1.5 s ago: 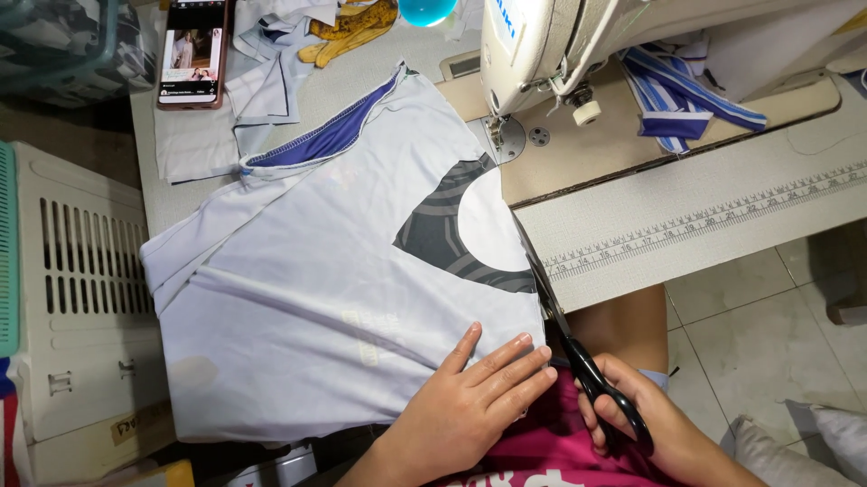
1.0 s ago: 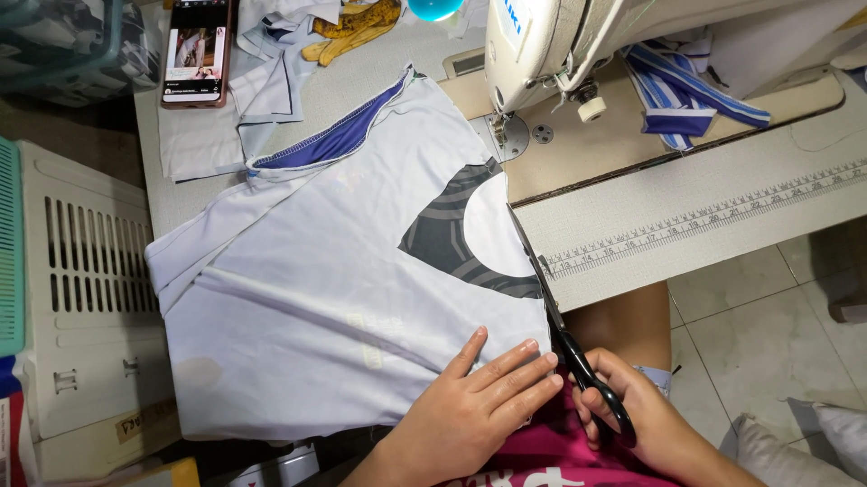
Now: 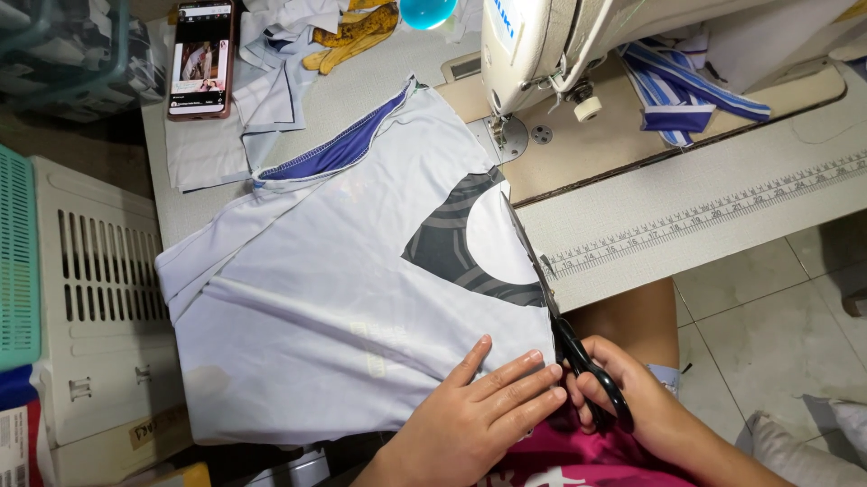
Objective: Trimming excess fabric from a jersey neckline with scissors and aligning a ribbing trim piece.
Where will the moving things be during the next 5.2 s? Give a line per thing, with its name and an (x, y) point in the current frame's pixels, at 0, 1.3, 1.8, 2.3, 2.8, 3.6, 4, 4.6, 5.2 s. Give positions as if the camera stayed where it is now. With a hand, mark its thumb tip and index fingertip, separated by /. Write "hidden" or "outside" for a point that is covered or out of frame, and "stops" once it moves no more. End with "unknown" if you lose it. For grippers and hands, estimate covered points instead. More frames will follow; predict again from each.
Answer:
black scissors: (559, 325) (556, 321) (554, 310) (553, 297) (548, 284) (544, 268) (593, 288) (660, 140) (669, 129)
light grey jersey: (355, 287) (353, 288) (356, 289) (358, 290) (359, 289) (359, 289) (363, 290) (352, 287) (331, 246)
left hand: (524, 428)/(562, 393) (524, 430)/(560, 400) (530, 432)/(562, 404) (529, 432)/(559, 407) (524, 434)/(558, 411) (526, 432)/(557, 411) (517, 425)/(549, 389) (394, 256)/(357, 207) (374, 159)/(348, 119)
right hand: (577, 374)/(570, 376) (575, 369)/(567, 372) (566, 351)/(564, 362) (575, 343)/(562, 348) (564, 323)/(562, 338) (557, 303)/(556, 318) (619, 328)/(605, 335) (656, 190)/(693, 158) (515, 296)/(501, 241)

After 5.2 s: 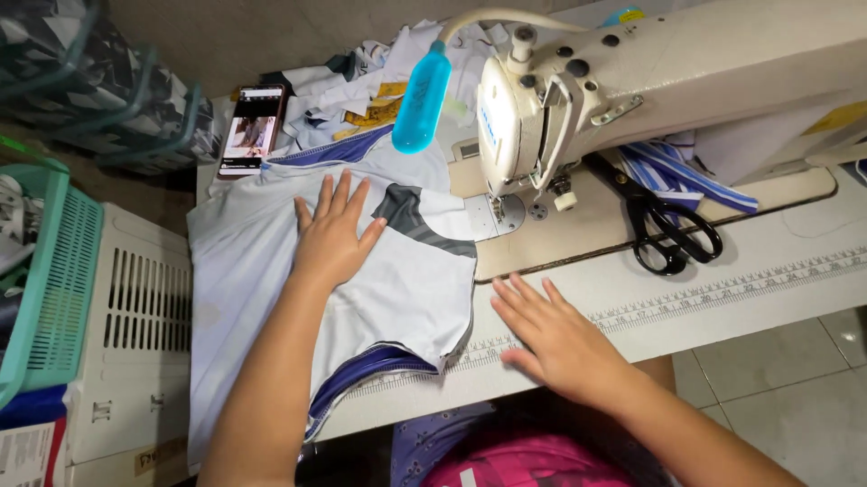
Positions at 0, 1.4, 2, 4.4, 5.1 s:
light grey jersey: (339, 291) (323, 297) (326, 305) (309, 321) (309, 321)
blue striped ribbing trim: hidden hidden hidden (797, 372) (605, 391)
white fabric offcut strip: hidden (513, 250) (497, 242) (755, 289) (755, 289)
left hand: (384, 217)/(365, 181) (424, 366)/(427, 296) (441, 236)/(423, 199) (602, 382)/(603, 272) outside/(547, 486)
right hand: (501, 353)/(492, 299) (574, 304)/(563, 282) (516, 258)/(520, 256) (801, 346)/(769, 301) (669, 321)/(683, 300)

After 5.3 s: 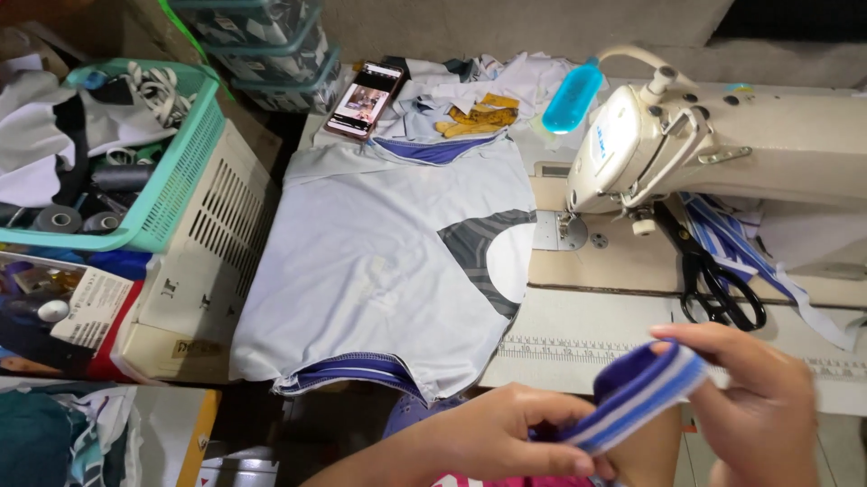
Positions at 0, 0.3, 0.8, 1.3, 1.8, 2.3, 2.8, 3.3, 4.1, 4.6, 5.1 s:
blue striped ribbing trim: (650, 386) (612, 373) (602, 367) (602, 330) (602, 348) (636, 316) (703, 328) (568, 334) (581, 315) (581, 269) (589, 278)
left hand: (589, 471)/(613, 456) (598, 406)/(614, 417) (555, 374)/(562, 391) (581, 356)/(594, 323) (591, 329)/(609, 318) (609, 362)/(617, 346) (539, 363)/(540, 386) (475, 369)/(478, 310) (464, 300)/(467, 299) (446, 278)/(449, 274) (467, 304)/(470, 290)
right hand: (658, 355)/(657, 333) (628, 362)/(594, 318) (666, 352)/(642, 372) (616, 343)/(616, 309) (596, 363)/(603, 292) (632, 317)/(646, 311) (843, 270)/(838, 270) (606, 346)/(599, 333) (657, 353)/(651, 314) (692, 287)/(686, 273) (683, 280)/(683, 264)

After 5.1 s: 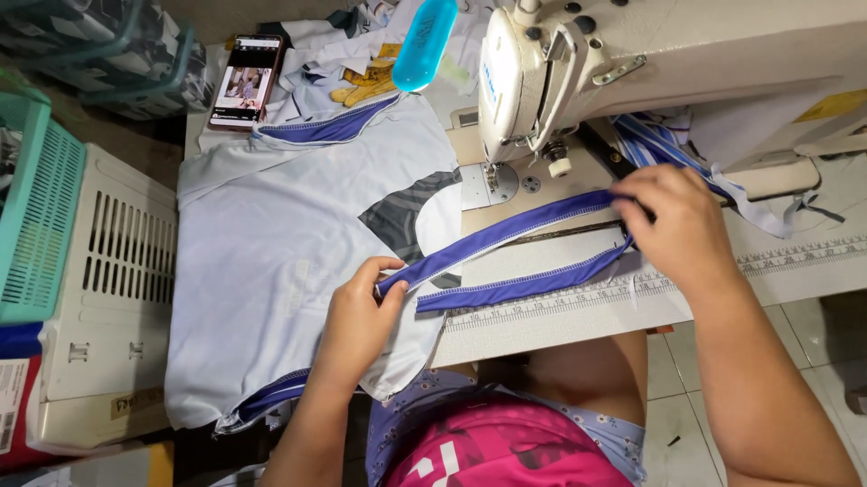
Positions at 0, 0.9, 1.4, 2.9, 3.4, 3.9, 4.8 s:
blue striped ribbing trim: (522, 227) (529, 220) (521, 222) (488, 278) (504, 303) (557, 253) (512, 346)
left hand: (400, 286)/(403, 270) (393, 264)/(411, 270) (413, 278)/(414, 272) (384, 277)/(393, 294) (227, 301)/(259, 312) (369, 289)/(368, 263) (495, 348)/(540, 315)
right hand: (618, 206)/(616, 188) (481, 253)/(484, 252) (453, 315)/(451, 302) (561, 288)/(561, 288) (748, 334)/(766, 343) (682, 254)/(678, 221) (554, 382)/(521, 364)

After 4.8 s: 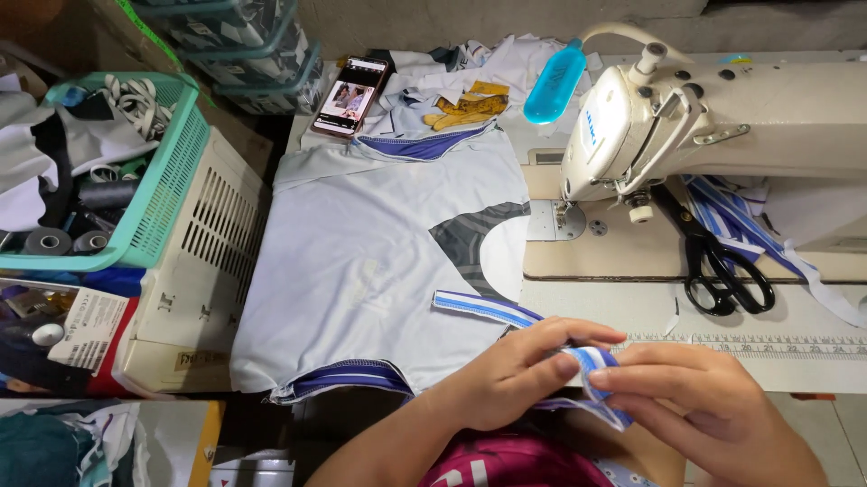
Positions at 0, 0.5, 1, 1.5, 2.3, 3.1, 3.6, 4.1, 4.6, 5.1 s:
blue striped ribbing trim: (585, 363) (639, 356) (629, 357) (656, 255) (681, 238) (661, 288) (493, 228) (517, 256) (516, 243) (527, 250)
left hand: (575, 358)/(614, 340) (626, 457)/(615, 417) (574, 360)/(546, 314) (570, 318)/(579, 318) (574, 315)/(583, 306) (498, 368)/(508, 366) (384, 251)/(392, 226) (488, 212)/(491, 205) (511, 190)/(517, 189) (516, 209)/(524, 198)
right hand: (621, 405)/(592, 381) (661, 311)/(643, 320) (660, 342)/(607, 334) (739, 288)/(723, 235) (749, 280)/(721, 215) (803, 281)/(799, 225) (553, 270)/(550, 229) (530, 267)/(528, 234) (526, 270)/(524, 236) (534, 272)/(536, 237)

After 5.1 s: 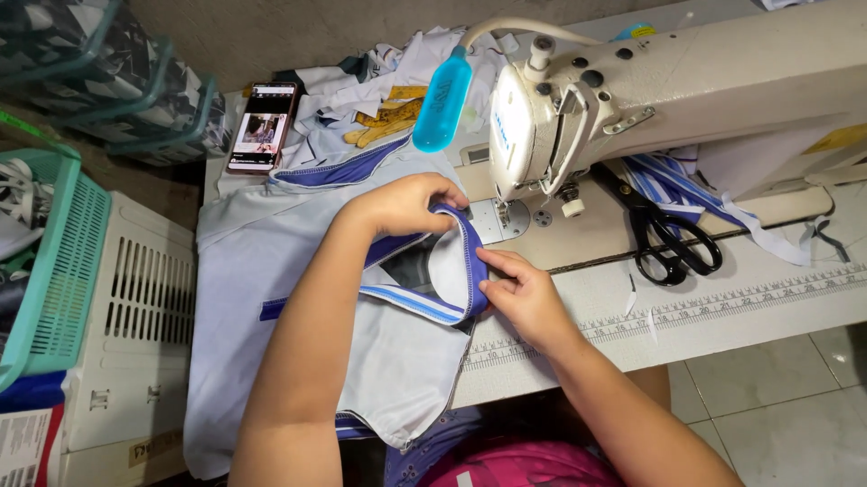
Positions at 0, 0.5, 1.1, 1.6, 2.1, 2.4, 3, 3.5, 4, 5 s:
left hand: (452, 225)/(460, 209) (461, 202)/(463, 198) (457, 194)/(460, 197) (453, 200)/(456, 206) (444, 197)/(463, 193) (404, 249)/(412, 238) (366, 284)/(373, 286) (366, 285)/(372, 289) (363, 282)/(371, 282) (369, 287)/(373, 283)
right hand: (484, 285)/(479, 248) (482, 300)/(473, 270) (475, 298)/(468, 279) (474, 298)/(469, 287) (477, 298)/(472, 284) (464, 332)/(458, 316) (463, 327)/(457, 324) (478, 325)/(457, 318) (472, 328)/(467, 325) (473, 322)/(466, 323)

